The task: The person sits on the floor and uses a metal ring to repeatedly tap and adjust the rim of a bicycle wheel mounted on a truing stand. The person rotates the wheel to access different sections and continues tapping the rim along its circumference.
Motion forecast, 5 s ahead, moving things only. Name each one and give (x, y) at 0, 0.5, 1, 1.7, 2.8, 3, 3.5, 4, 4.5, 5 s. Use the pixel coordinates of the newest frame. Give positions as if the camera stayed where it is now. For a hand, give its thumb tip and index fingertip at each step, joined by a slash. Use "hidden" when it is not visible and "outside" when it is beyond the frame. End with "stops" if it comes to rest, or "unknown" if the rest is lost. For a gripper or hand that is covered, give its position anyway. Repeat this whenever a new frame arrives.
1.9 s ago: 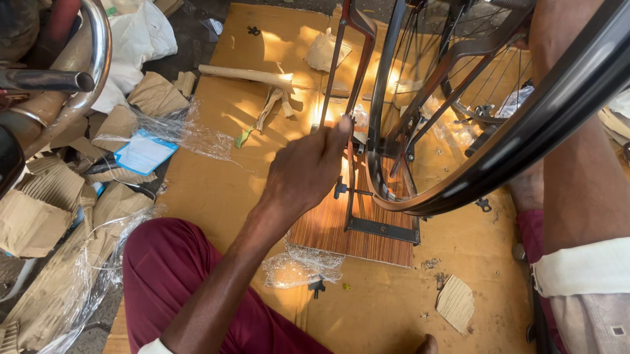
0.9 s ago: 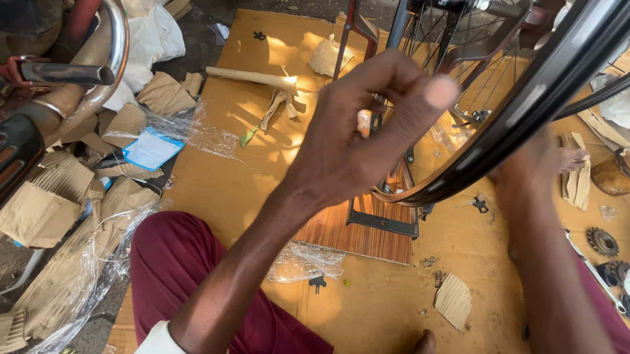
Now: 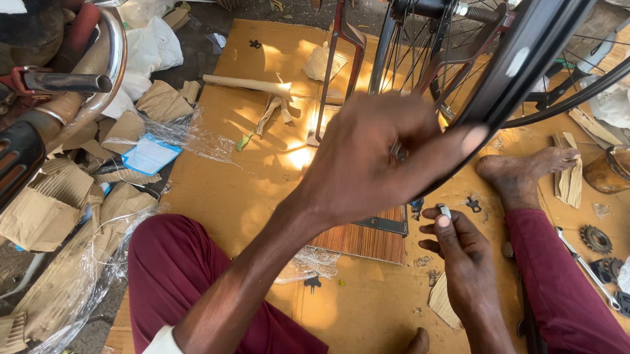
black spoked bicycle wheel: (497, 88) (487, 100) (480, 113) (456, 120) (469, 152) (471, 146) (469, 145) (475, 163) (467, 159) (469, 162)
small silver metal ring (spoke key): (445, 212) (451, 208) (443, 215) (452, 228) (498, 89) (496, 68) (502, 73) hidden hidden hidden
left hand: (465, 148)/(424, 164) (466, 161)/(420, 158) (427, 191)/(415, 173) (375, 258)/(374, 246) (402, 262)/(380, 273) (404, 259)/(380, 271) (398, 263)/(377, 271) (407, 274)/(398, 262) (406, 268)/(393, 273) (406, 271)/(382, 282)
right hand: (443, 216)/(426, 213) (446, 221)/(438, 212) (429, 231)/(455, 201) (435, 248)/(482, 215) (497, 86)/(494, 68) (479, 79)/(525, 98) (475, 130)/(532, 136) (500, 111)/(545, 93) (523, 108)/(478, 101) (483, 88)/(510, 101)

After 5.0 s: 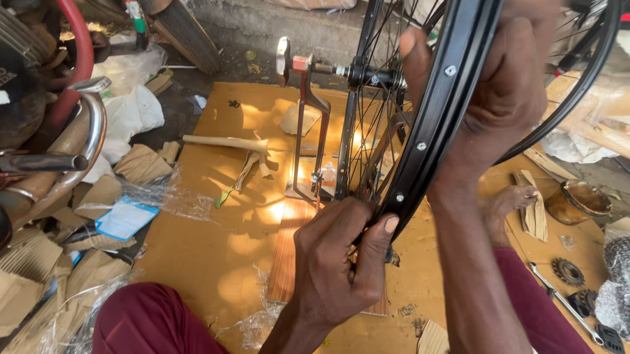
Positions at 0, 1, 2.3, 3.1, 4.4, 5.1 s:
black spoked bicycle wheel: (428, 113) (431, 118) (424, 123) (430, 119) (433, 127) (430, 130)
left hand: (390, 217)/(371, 234) (391, 221)/(390, 204) (404, 209)/(392, 201) (402, 208)/(394, 215) (401, 225)/(390, 200) (394, 227)/(389, 219)
right hand: (426, 44)/(447, 49) (442, 116)/(407, 106) (404, 123)/(444, 132) (445, 98)/(421, 70) (428, 131)/(429, 106) (398, 93)/(450, 127)

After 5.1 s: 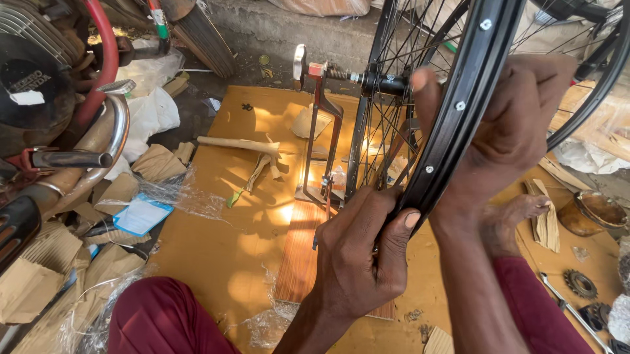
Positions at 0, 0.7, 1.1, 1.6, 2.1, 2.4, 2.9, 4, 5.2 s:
black spoked bicycle wheel: (448, 113) (455, 98) (454, 110) (444, 121) (450, 114) (450, 121) (450, 118) (455, 122) (446, 134)
small silver metal ring (spoke key): hidden hidden (428, 116) (431, 100) (429, 101) (429, 102) hidden (435, 102) (427, 125)
left hand: (409, 208)/(405, 201) (410, 211)/(406, 208) (413, 214)/(405, 215) (408, 208)/(400, 213) (427, 195)/(409, 169) (408, 223)/(406, 211) (412, 211)/(408, 206) (414, 223)/(411, 206) (410, 222)/(405, 213)
right hand: (417, 78)/(467, 111) (423, 126)/(458, 126) (472, 108)/(433, 107) (420, 113)/(456, 102) (456, 85)/(474, 89) (442, 107)/(436, 104) (409, 86)/(479, 102) (446, 121)/(439, 104) (406, 122)/(454, 141)

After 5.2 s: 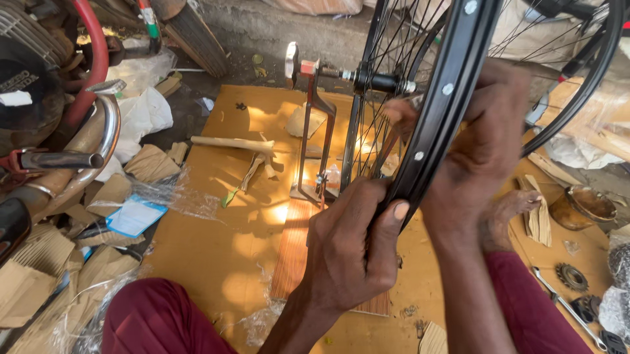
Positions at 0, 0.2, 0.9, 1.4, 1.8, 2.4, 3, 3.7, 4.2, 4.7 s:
black spoked bicycle wheel: (433, 110) (434, 100) (436, 103) (435, 108) (441, 101) (441, 99) (428, 120) (405, 176) (389, 205) (336, 208)
small silver metal ring (spoke key): (415, 102) (484, 85) hidden hidden hidden (417, 100) (436, 153) (450, 195) (381, 294) (356, 304)
left hand: (400, 197)/(396, 190) (415, 193)/(391, 161) (397, 205)/(394, 195) (394, 208)/(392, 202) (406, 200)/(397, 186) (402, 205)/(400, 194) (392, 209)/(389, 202) (335, 233)/(354, 227) (332, 207)/(333, 200) (383, 211)/(345, 200)
right hand: (395, 100)/(441, 117) (443, 104)/(476, 101) (424, 88)/(438, 88) (402, 111)/(454, 109) (442, 87)/(475, 105) (411, 91)/(423, 81) (417, 106)/(459, 96) (437, 214)/(447, 210) (373, 307)/(382, 301) (351, 316)/(359, 313)

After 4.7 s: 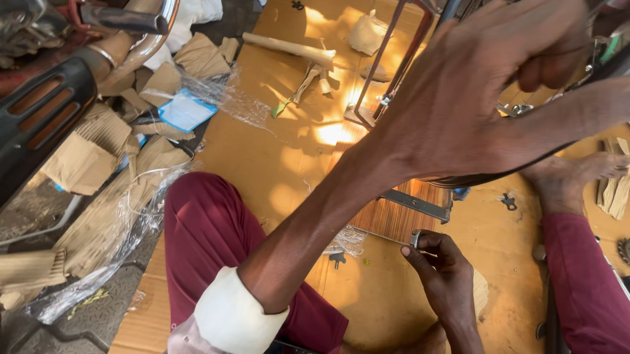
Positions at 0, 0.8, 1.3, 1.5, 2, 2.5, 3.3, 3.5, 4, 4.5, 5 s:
black spoked bicycle wheel: (512, 103) (501, 62) (488, 76) (487, 77) (480, 81) (494, 61) (485, 49) (507, 50) (527, 82) (503, 93) (561, 83)
small silver metal ring (spoke key): (415, 239) (395, 246) (388, 247) (386, 248) (383, 250) (381, 251) (380, 250) (385, 252) (499, 214) (505, 187) outside
left hand: outside/(523, 96) (612, 115)/(503, 116) (596, 121)/(492, 118) (597, 119)/(490, 119) (583, 117)/(493, 123) (534, 147)/(475, 154) (588, 92)/(551, 81) (591, 104)/(557, 85) (400, 218)/(410, 192) (398, 227)/(401, 213) (435, 228)/(439, 213)
right hand: (408, 249)/(416, 248) (387, 257)/(396, 254) (381, 257)/(391, 257) (380, 258)/(389, 257) (377, 260)/(387, 259) (374, 262)/(384, 260) (374, 262)/(384, 258) (381, 262)/(391, 259) (483, 233)/(517, 207) (485, 203)/(527, 171) (579, 38)/(580, 5)

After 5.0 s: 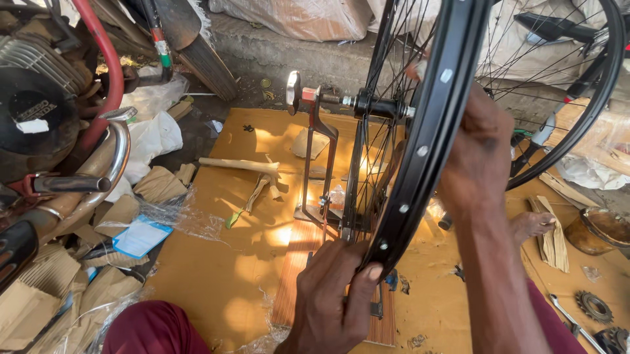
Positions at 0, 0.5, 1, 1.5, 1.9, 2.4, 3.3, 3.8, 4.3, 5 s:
black spoked bicycle wheel: (423, 133) (423, 133) (425, 133) (427, 130) (426, 129) (422, 134) (424, 137) (430, 129) (426, 136) (425, 147)
small silver metal ring (spoke key): (420, 70) (420, 66) (419, 61) (476, 91) (411, 117) hidden hidden hidden hidden (405, 128)
left hand: (373, 262)/(375, 249) (371, 254)/(371, 256) (370, 257)/(365, 264) (374, 265)/(362, 230) (372, 256)/(374, 239) (374, 253)/(373, 244) (384, 248)/(367, 211) (381, 249)/(370, 264) (381, 252)/(370, 263) (382, 252)/(378, 228)
right hand: (427, 104)/(421, 85) (440, 46)/(438, 35) (430, 83)/(470, 83) (449, 95)/(481, 75) (446, 99)/(414, 98) (396, 65)/(447, 100) (422, 140)/(443, 111) (426, 121)/(430, 105) (384, 146)/(446, 137) (425, 142)/(419, 127)

